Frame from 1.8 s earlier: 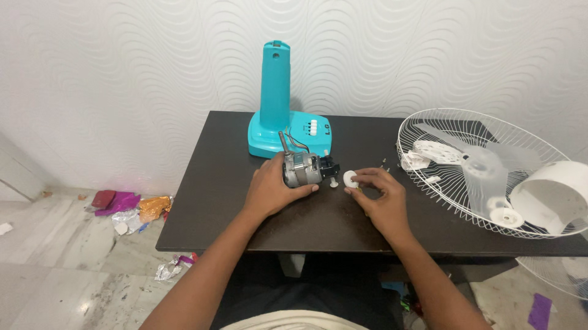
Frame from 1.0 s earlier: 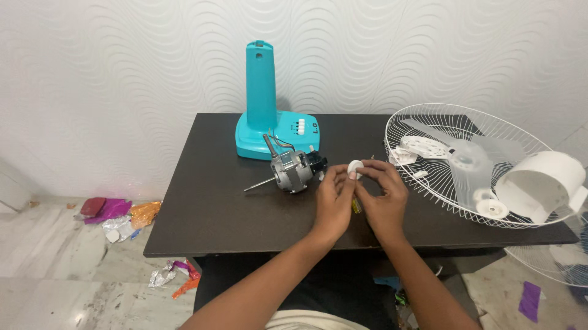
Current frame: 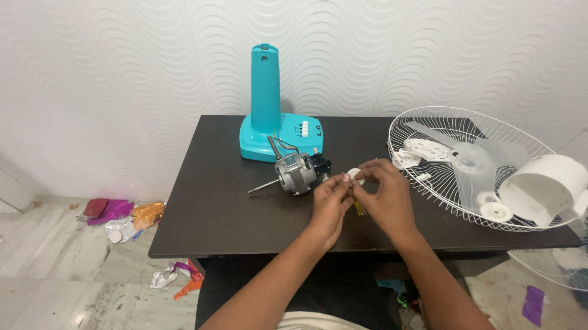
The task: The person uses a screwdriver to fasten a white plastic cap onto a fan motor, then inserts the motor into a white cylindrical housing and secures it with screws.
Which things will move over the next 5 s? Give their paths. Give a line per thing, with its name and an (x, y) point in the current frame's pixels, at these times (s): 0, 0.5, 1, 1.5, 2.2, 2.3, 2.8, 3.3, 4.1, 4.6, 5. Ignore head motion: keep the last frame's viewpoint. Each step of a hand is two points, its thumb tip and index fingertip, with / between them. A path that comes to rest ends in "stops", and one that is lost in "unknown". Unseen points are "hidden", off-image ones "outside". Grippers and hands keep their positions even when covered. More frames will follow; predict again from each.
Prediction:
small round white plastic cap: (356, 176) (354, 179) (340, 186) (324, 179) (334, 160) (332, 160) (332, 173) (329, 175) stops
small metal screw: hidden (362, 172) (361, 183) (359, 183) (359, 183) (359, 183) (359, 183) (359, 183) hidden hidden hidden
left hand: (348, 176)/(356, 181) (345, 176)/(351, 177) (334, 184)/(337, 184) (313, 177)/(318, 178) (312, 177)/(269, 133) (313, 185)/(278, 137) (315, 204)/(299, 148) stops
right hand: (354, 182)/(358, 175) (364, 173)/(366, 169) (362, 186)/(364, 180) (344, 195)/(341, 171) (331, 172)/(333, 152) (331, 169)/(331, 153) (331, 185)/(335, 171) (335, 191)/(330, 175) (334, 192)/(324, 176) (327, 186)/(329, 164) (349, 183)/(351, 155)

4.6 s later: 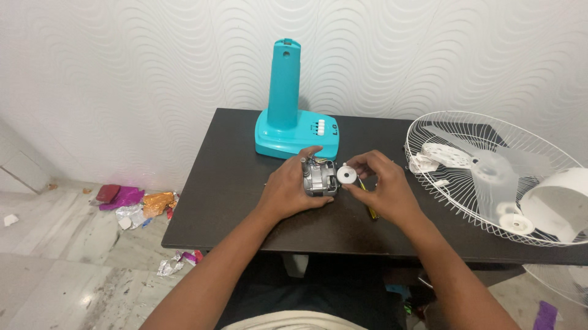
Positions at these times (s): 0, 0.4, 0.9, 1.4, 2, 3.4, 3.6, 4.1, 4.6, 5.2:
small metal screw: hidden hidden (376, 186) (376, 183) (350, 173) (346, 175) stops
right hand: (345, 186)/(349, 164) (367, 184)/(371, 156) (376, 192)/(379, 179) (377, 188)/(378, 181) (355, 180)/(351, 172) (349, 182)/(349, 175) stops

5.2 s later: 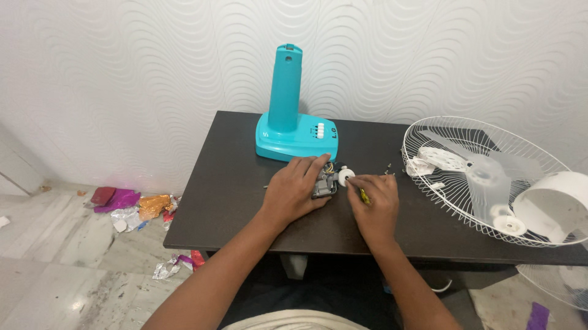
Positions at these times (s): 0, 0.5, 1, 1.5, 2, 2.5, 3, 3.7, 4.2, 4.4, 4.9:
left hand: (326, 199)/(326, 154) (327, 199)/(328, 154) (326, 199)/(328, 155) (327, 199)/(326, 154) (327, 198)/(328, 154) (326, 199)/(326, 153) (326, 200)/(325, 154) (326, 198)/(327, 154) (326, 199)/(325, 153) (327, 198)/(326, 152) (326, 196)/(311, 145)
right hand: (349, 185)/(352, 181) (348, 186)/(350, 179) (348, 183)/(351, 180) (348, 183)/(351, 177) (347, 183)/(350, 179) (369, 190)/(377, 182) (350, 189)/(353, 181) (347, 183)/(351, 180) (346, 180)/(351, 179) (347, 181)/(350, 177) (359, 183)/(362, 170)

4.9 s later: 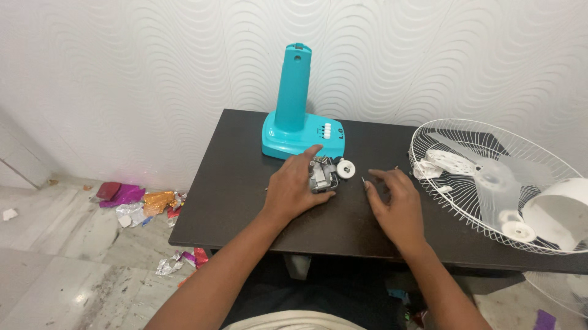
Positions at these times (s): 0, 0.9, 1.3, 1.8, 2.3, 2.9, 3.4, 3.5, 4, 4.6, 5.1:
yellow screwdriver: (369, 191) (385, 169) (376, 165) (373, 165) (367, 158) (381, 146) (372, 179) (371, 184) (356, 181) (383, 163) (382, 164)
small metal screw: (346, 170) (348, 172) (349, 172) (349, 172) hidden hidden hidden (341, 189) (340, 189) (361, 162) (360, 161)
right hand: (366, 183)/(370, 171) (390, 166)/(394, 156) (377, 166)/(382, 157) (373, 167)/(377, 157) (365, 159)/(379, 139) (380, 157)/(359, 149) (369, 188)/(363, 178) (353, 198)/(354, 189) (342, 190)/(346, 186) (366, 168)/(361, 161) (364, 165)/(363, 159)

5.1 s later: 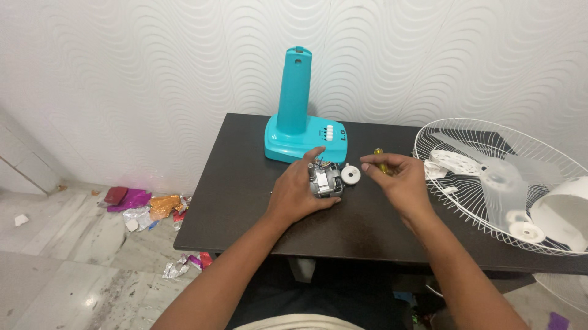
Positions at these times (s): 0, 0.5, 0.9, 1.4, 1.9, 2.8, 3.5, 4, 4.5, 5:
yellow screwdriver: (383, 165) (382, 176) (385, 179) (380, 189) (377, 209) (380, 195) (375, 196) stops
small metal screw: (361, 163) (355, 172) (356, 174) (356, 183) (361, 179) hidden hidden hidden hidden hidden
left hand: (338, 202)/(322, 145) (338, 203)/(323, 147) (341, 202)/(316, 142) (350, 193)/(353, 182) (360, 188)/(357, 179) (347, 175)/(346, 172) (349, 160)/(348, 161) (351, 172)/(351, 168) (350, 178)/(345, 170) (348, 174)/(344, 169)
right hand: (365, 167)/(364, 160) (362, 175)/(358, 167) (361, 179)/(359, 169) (360, 189)/(358, 184) (365, 182)/(361, 184) (350, 202)/(358, 169) (345, 203)/(355, 168) stops

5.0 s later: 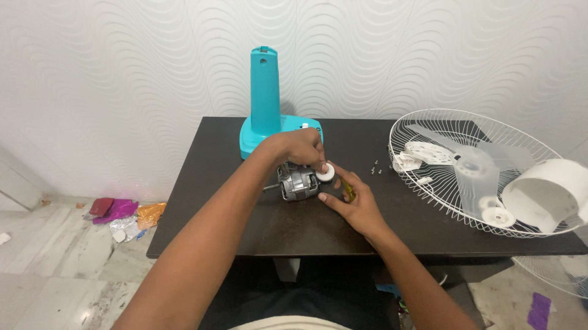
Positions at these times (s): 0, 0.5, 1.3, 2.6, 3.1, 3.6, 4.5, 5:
yellow screwdriver: (348, 190) (349, 191) (349, 190) (343, 173) (337, 176) (336, 175) (332, 167) (335, 157)
left hand: (322, 171)/(318, 166) (323, 174)/(312, 161) (325, 166)/(321, 156) (306, 203)/(290, 151) (305, 203)/(289, 152) (305, 203)/(288, 152) (324, 180)/(312, 178) (328, 172)/(320, 172)
right hand: (320, 199)/(327, 165) (321, 198)/(328, 165) (323, 198)/(330, 166) (348, 180)/(348, 166) (339, 185)/(340, 172) (337, 182)/(338, 171) (332, 170)/(331, 159) (323, 159)/(340, 153)

